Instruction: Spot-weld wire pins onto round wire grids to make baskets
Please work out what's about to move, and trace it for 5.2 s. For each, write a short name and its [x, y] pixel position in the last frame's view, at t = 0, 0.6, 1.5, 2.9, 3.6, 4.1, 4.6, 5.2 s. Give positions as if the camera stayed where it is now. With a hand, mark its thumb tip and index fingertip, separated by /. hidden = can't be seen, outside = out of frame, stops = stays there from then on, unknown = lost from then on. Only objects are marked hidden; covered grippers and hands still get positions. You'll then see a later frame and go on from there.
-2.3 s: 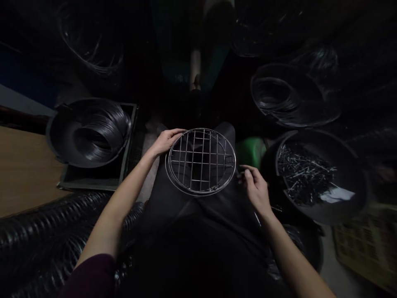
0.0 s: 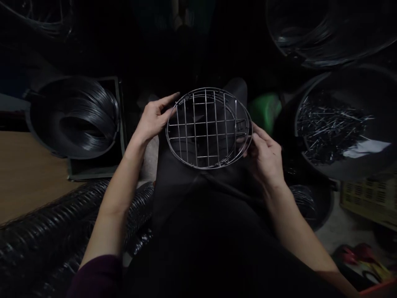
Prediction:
round wire grid basket: [209, 127] [207, 127] [212, 127] hidden [210, 114] [207, 113] [192, 69] [191, 60]
right hand: [252, 132]/[246, 121] [244, 137]/[246, 123] [234, 157]/[238, 140] [326, 107]/[325, 103] [330, 102]/[334, 112] [216, 124]/[210, 122] [199, 90]/[185, 84] [202, 76]/[187, 74]

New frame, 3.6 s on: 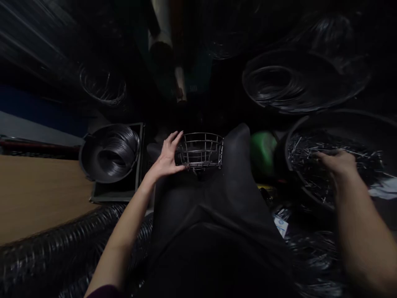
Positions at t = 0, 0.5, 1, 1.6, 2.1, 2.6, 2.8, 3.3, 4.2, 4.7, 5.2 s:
round wire grid basket: [201, 151] [201, 150] [193, 127] [194, 122] [192, 123] [189, 116] [189, 114] [184, 108] [193, 128] [194, 122] [192, 124]
left hand: [191, 168]/[183, 132] [190, 165]/[191, 140] [174, 143]/[169, 115] [177, 136]/[172, 109] [175, 130]/[170, 105] [176, 120]/[161, 87] [176, 118]/[160, 85] [168, 120]/[146, 90] [177, 143]/[171, 121] [178, 131]/[174, 109] [176, 126]/[170, 105]
right hand: [310, 143]/[320, 151] [201, 159]/[199, 157] [188, 137]/[180, 133] [191, 129]/[183, 127] [185, 122]/[180, 120] [187, 106]/[190, 107] [187, 105]/[192, 105] [228, 101]/[220, 114] [179, 134]/[183, 134] [188, 125]/[184, 122] [185, 120]/[183, 118]

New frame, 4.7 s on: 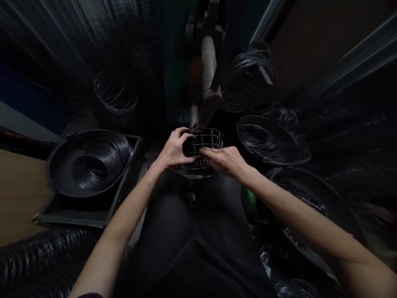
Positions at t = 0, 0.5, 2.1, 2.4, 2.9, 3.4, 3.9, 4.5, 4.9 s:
round wire grid basket: [200, 151] [199, 152] [184, 126] [185, 124] [192, 143] [200, 157] [200, 153] [197, 150] [196, 142]
left hand: [193, 157]/[194, 138] [193, 153]/[192, 134] [167, 162]/[159, 148] [174, 154]/[165, 125] [179, 154]/[161, 127] [195, 169]/[197, 149] [193, 163]/[193, 141] [192, 155]/[192, 133] [191, 146]/[189, 126]
right hand: [205, 155]/[199, 150] [204, 150]/[199, 147] [286, 182]/[283, 180] [291, 180]/[289, 178] [287, 173]/[284, 177] [211, 166]/[210, 166] [205, 159]/[200, 156] [204, 150]/[199, 146] [208, 140]/[210, 140]

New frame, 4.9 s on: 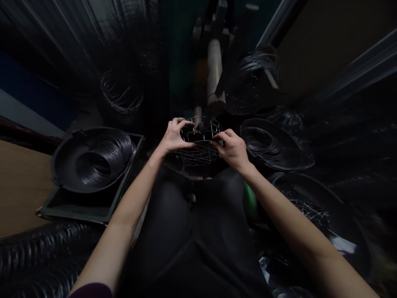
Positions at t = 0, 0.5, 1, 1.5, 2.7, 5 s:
round wire grid basket: [198, 142] [198, 134] [196, 136] [193, 154] [204, 147] [189, 125]
left hand: [194, 146]/[193, 126] [193, 136]/[187, 110] [183, 150]/[166, 124] [181, 168]/[172, 137] [195, 158]/[197, 134] [177, 149]/[170, 116]
right hand: [211, 141]/[213, 141] [223, 130]/[221, 134] [233, 189]/[232, 199] [229, 193]/[226, 183] [209, 152]/[202, 147] [284, 198]/[283, 199]

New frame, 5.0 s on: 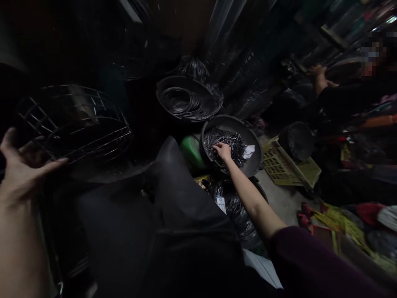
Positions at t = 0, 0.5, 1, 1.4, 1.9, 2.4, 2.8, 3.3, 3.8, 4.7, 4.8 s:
round wire grid basket: [74, 126] [74, 128] [94, 159] [108, 167] [104, 162] [94, 154] [98, 158] [83, 141] [86, 137] [95, 160] [96, 158]
short wire pin: hidden hidden [212, 141] [133, 175] [103, 165] hidden hidden hidden hidden hidden hidden
left hand: [69, 172]/[9, 130] [69, 169]/[3, 132] [68, 189]/[17, 157] [110, 185]/[95, 161] [104, 181]/[85, 157] [93, 166]/[72, 142] [89, 162]/[65, 139] [78, 143]/[48, 115] [73, 165]/[23, 141] [92, 171]/[77, 155] [94, 170]/[79, 153]
right hand: [213, 146]/[213, 147] [207, 150]/[208, 149] [204, 145]/[203, 144] [134, 182]/[137, 177] [113, 174]/[103, 169] [104, 156]/[96, 153] [105, 151]/[103, 146] [96, 131]/[96, 130] [122, 134]/[137, 155] [109, 163]/[96, 158] [108, 161]/[98, 157]

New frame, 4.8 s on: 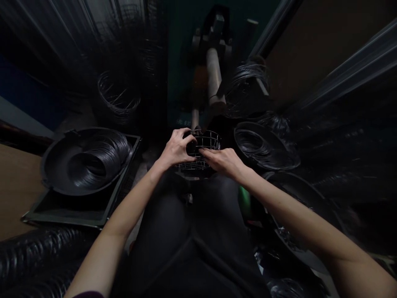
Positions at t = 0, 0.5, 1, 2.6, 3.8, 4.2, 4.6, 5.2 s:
round wire grid basket: [200, 151] [198, 151] [197, 146] [196, 143] hidden hidden hidden hidden
round wire grid: hidden hidden hidden hidden [197, 206] [203, 198] [202, 195] [207, 197]
wire ring with crossbars: hidden hidden hidden hidden hidden [254, 86] [247, 87] [214, 192]
left hand: [194, 157]/[195, 144] [195, 154]/[194, 138] [195, 145]/[192, 130] [189, 154]/[194, 153] [175, 190]/[176, 180] [184, 175]/[184, 173] [182, 172]/[183, 172] [188, 179]/[184, 167]
right hand: [206, 157]/[199, 151] [206, 152]/[201, 147] [209, 141]/[206, 141] unknown

